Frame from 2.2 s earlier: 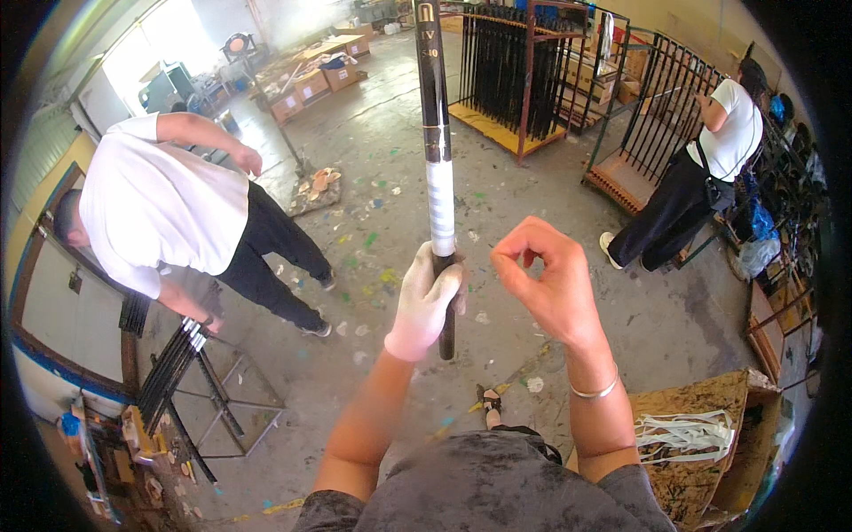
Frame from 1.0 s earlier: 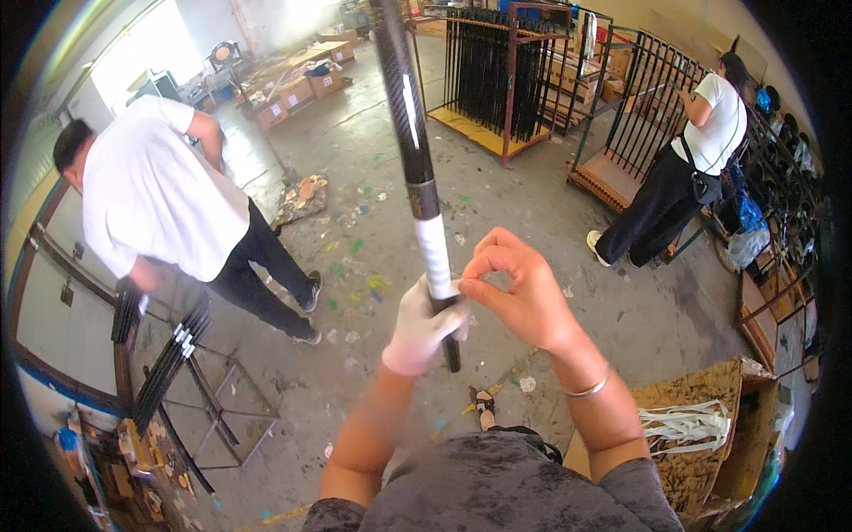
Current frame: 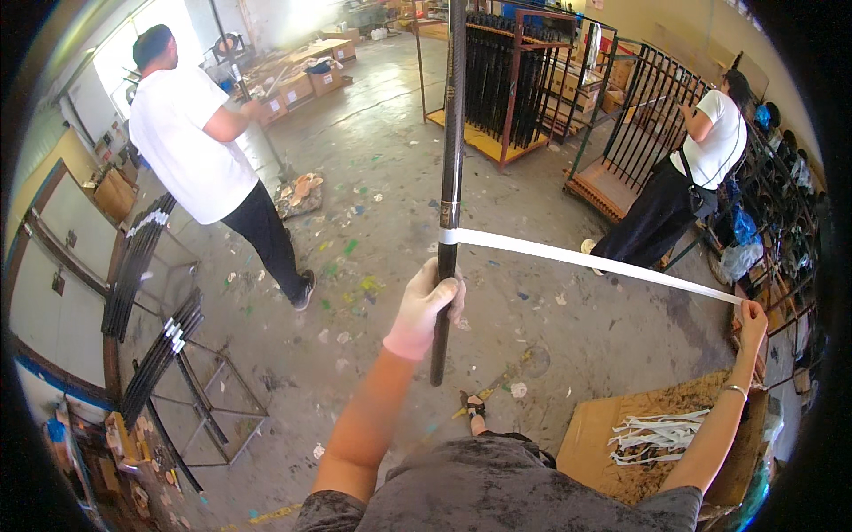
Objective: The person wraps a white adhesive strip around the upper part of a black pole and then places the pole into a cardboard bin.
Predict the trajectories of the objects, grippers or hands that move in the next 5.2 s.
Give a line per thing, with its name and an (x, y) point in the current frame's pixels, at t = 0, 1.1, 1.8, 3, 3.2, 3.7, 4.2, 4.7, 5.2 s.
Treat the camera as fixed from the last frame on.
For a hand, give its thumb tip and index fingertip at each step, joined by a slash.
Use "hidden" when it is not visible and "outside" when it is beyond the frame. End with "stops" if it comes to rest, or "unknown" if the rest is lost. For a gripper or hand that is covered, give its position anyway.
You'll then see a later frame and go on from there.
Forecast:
black tapered pole: (451, 180) (443, 180) (413, 219) (510, 273) (525, 276) (538, 283) (534, 291) (524, 295) (513, 299)
white adhesive strip: (595, 262) (596, 270) (561, 314) (662, 423) (665, 424) (667, 423) (665, 431) hidden hidden
left hand: (455, 279)/(458, 274) (446, 267)/(447, 267) (418, 285)/(414, 291) (518, 271)/(522, 282) (529, 270)/(534, 282) (539, 277)/(545, 294) (535, 276)/(543, 290) (523, 278)/(532, 294) (523, 283)/(528, 294)
right hand: (745, 300)/(744, 304) (742, 321)/(741, 325) (692, 354)/(694, 358) (716, 445)/(725, 438) (715, 450)/(725, 442) (717, 438)/(731, 424) (730, 407)/(746, 384) (566, 376)/(559, 359) (548, 359)/(550, 351)

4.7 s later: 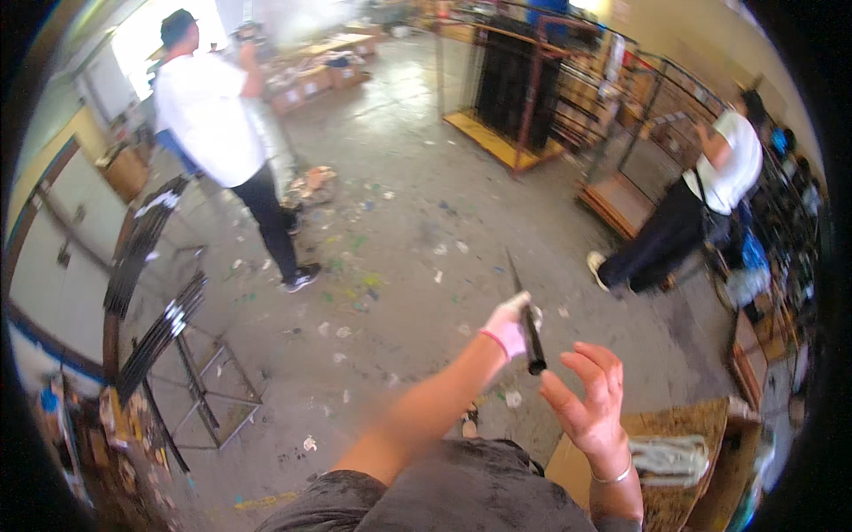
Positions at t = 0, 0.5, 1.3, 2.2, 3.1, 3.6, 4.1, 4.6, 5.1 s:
black tapered pole: (524, 306) (513, 310) (561, 250) (583, 265) (611, 257) (621, 215) hidden hidden hidden
left hand: (525, 289)/(533, 306) (525, 294)/(529, 305) (450, 364)/(469, 376) (369, 397)/(386, 396) (373, 398)/(387, 399) (389, 400)/(400, 397) (367, 403)/(385, 400) stops
right hand: (557, 395)/(550, 378) (541, 375)/(543, 368) (645, 231)/(655, 225) (670, 204)/(679, 202) (680, 188)/(686, 184) (671, 181)/(672, 179) (576, 369)/(576, 371) (558, 394)/(558, 397) (550, 407)/(551, 412)

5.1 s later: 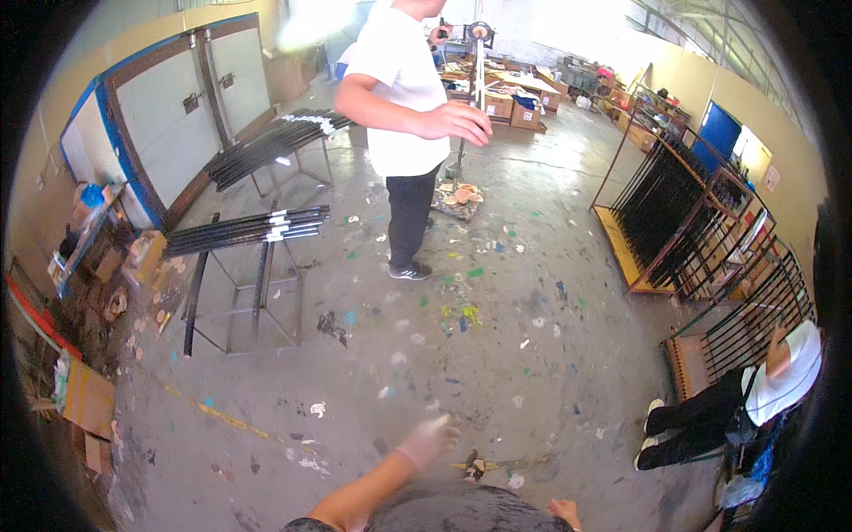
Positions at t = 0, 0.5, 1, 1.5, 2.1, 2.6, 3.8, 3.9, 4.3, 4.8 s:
black tapered pole: hidden (532, 124) (621, 150) (683, 244) (665, 262) (659, 269) (661, 289) (659, 288) (643, 286) (649, 286)
white adhesive strip: hidden (511, 139) (545, 170) (642, 282) (626, 303) (612, 313) (656, 411) (656, 411) (658, 412) (654, 419)
left hand: (446, 420)/(459, 423) (504, 373)/(491, 336) (533, 195)/(517, 175) (619, 319)/(615, 332) (606, 343)/(603, 345) (603, 366)/(605, 354) (606, 346)/(603, 358) (606, 346)/(603, 357) (598, 352)/(596, 352) (603, 348)/(598, 349)
right hand: (552, 503)/(549, 507) (544, 514)/(542, 519) (539, 519)/(537, 523) (633, 369)/(640, 359) (624, 345)/(628, 343) (637, 375)/(640, 363) (734, 497)/(730, 502) (734, 497)/(731, 503) (734, 505)/(731, 510) (725, 518)/(721, 523)

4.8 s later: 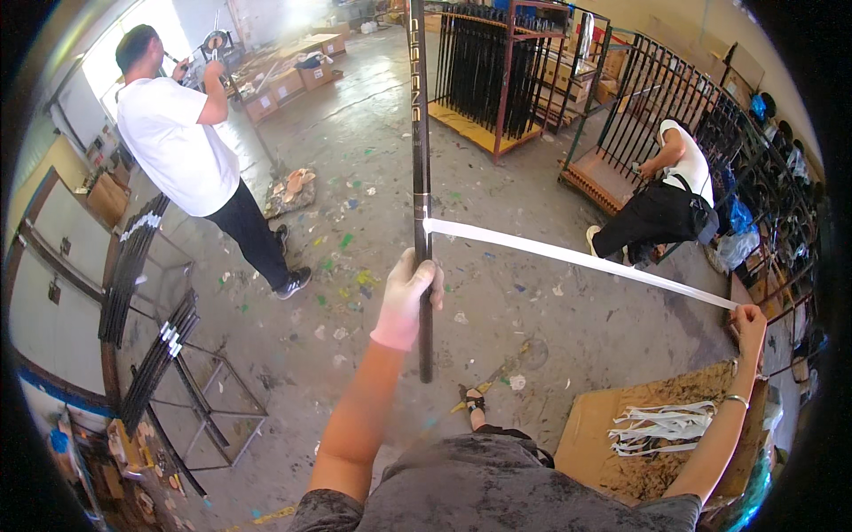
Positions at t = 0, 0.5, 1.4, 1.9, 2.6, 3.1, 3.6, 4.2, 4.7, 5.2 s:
black tapered pole: (421, 173) (405, 188) (447, 275) (468, 297) (460, 311) (493, 270) (503, 282) (524, 299) (540, 295) (562, 303)
white adhesive strip: (586, 261) (578, 318) (668, 465) hidden hidden hidden hidden hidden hidden hidden
left hand: (433, 262)/(431, 265) (416, 260)/(416, 267) (447, 289)/(458, 302) (471, 293)/(478, 310) (465, 295)/(480, 308) (419, 370)/(440, 376) (365, 412)/(382, 407) (371, 404)/(389, 402) (385, 412)/(396, 403) (401, 412)/(412, 402)
right hand: (740, 306)/(740, 312) (714, 347)/(717, 350) (731, 444)/(745, 432) (552, 415)/(549, 412) (511, 397)/(515, 401) (615, 240)/(630, 239) (606, 244)/(616, 245) (622, 272)/(633, 273) (625, 280)/(641, 283) (641, 292)/(656, 293)

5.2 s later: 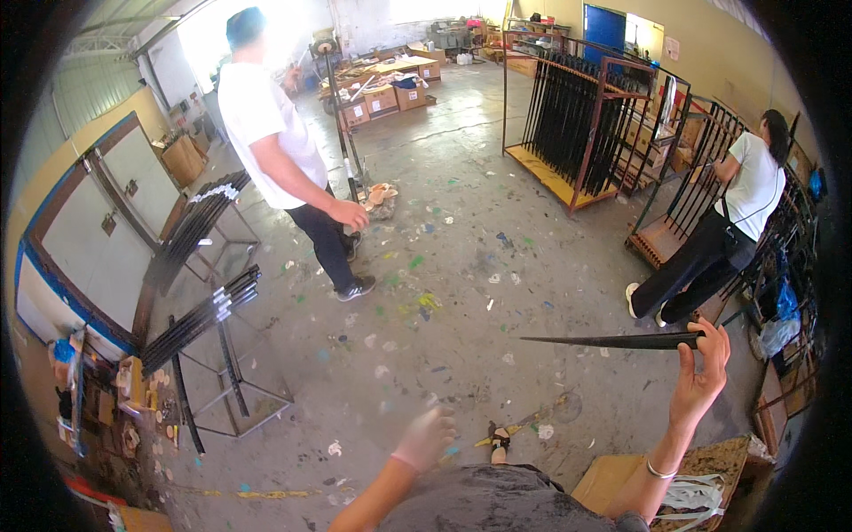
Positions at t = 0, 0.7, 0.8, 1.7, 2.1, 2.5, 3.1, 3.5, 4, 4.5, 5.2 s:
black tapered pole: (618, 342) (615, 335) (616, 335) (643, 336) (661, 315) (662, 308) (673, 298) (671, 289) (663, 256) hidden hidden
black tapered pole: hidden (322, 90) (322, 90) (395, 76) (414, 87) (438, 135) (541, 146) (589, 171) (571, 180) (549, 194) (489, 198)
white adhesive strip: hidden hidden hidden (361, 115) (377, 175) (395, 271) (455, 263) (507, 242) (509, 240) (506, 252) (479, 254)
left hand: (445, 421)/(457, 415) (439, 405)/(454, 409) (439, 406)/(454, 408) (357, 156)/(344, 144) (398, 228)/(395, 228) (433, 317)/(425, 321) (485, 326)/(468, 322) (522, 305)/(513, 308) (507, 292)/(524, 299) (505, 300)/(511, 303) (499, 314)/(496, 306)
right hand: (684, 341)/(696, 344) (684, 336)/(696, 341) (684, 336)/(696, 340) (696, 338)/(709, 341) (708, 304)/(717, 300) (719, 268)/(728, 266) (733, 233)/(740, 232) (738, 217)/(743, 213) (713, 200)/(722, 192) (530, 293)/(531, 287) (529, 308)/(541, 302)

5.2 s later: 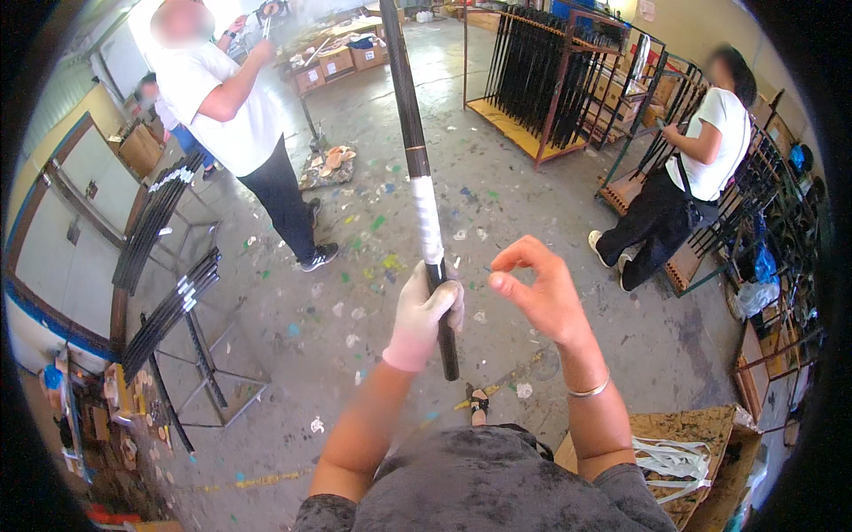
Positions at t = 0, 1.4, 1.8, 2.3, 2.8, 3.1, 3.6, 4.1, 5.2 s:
black tapered pole: (417, 157) (462, 165) (453, 162) (460, 157) (455, 159) (450, 160) (440, 182) (475, 293) (563, 264)
white adhesive strip: (427, 219) (608, 260) (612, 259) (616, 260) (610, 271) (600, 279) (607, 446) (656, 474) hidden
left hand: (455, 287)/(451, 277) (467, 280)/(469, 262) (471, 270)/(467, 256) (459, 247)/(461, 244) (454, 243)/(455, 242) (445, 239)/(450, 240) (439, 257)/(439, 263) (473, 272)/(478, 289) (491, 313)/(515, 327)
right hand: (487, 282)/(502, 273) (753, 300)/(753, 310) (765, 308)/(764, 317) (766, 323)/(765, 334) (757, 341)/(755, 351) (743, 358)/(743, 367) (709, 455)/(713, 460) (724, 456)/(735, 450) (622, 275)/(640, 277)

